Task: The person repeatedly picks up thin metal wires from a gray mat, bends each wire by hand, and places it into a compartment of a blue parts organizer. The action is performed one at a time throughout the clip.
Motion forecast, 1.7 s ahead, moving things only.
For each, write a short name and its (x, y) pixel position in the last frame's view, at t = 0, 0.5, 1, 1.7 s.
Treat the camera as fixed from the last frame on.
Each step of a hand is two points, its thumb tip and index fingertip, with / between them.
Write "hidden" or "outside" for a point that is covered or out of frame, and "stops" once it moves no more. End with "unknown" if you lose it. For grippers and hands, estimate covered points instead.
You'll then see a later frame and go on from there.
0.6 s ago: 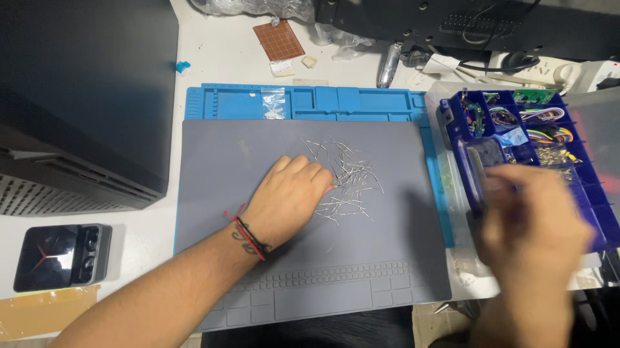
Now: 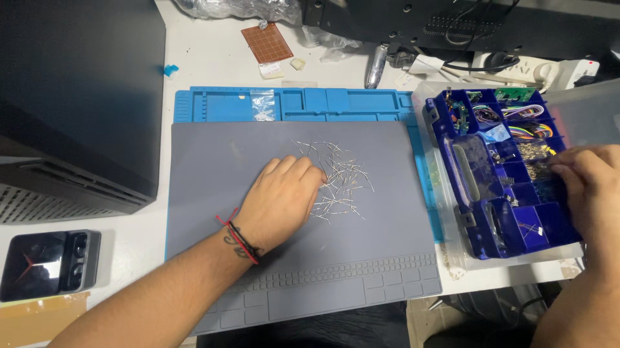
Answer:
left hand: (317, 183)/(317, 184) (316, 180)/(318, 181) (321, 177)/(316, 180) (326, 179)/(330, 175)
right hand: (558, 163)/(555, 164) (512, 175)/(518, 159) (330, 195)/(336, 177) (337, 176)/(338, 174)

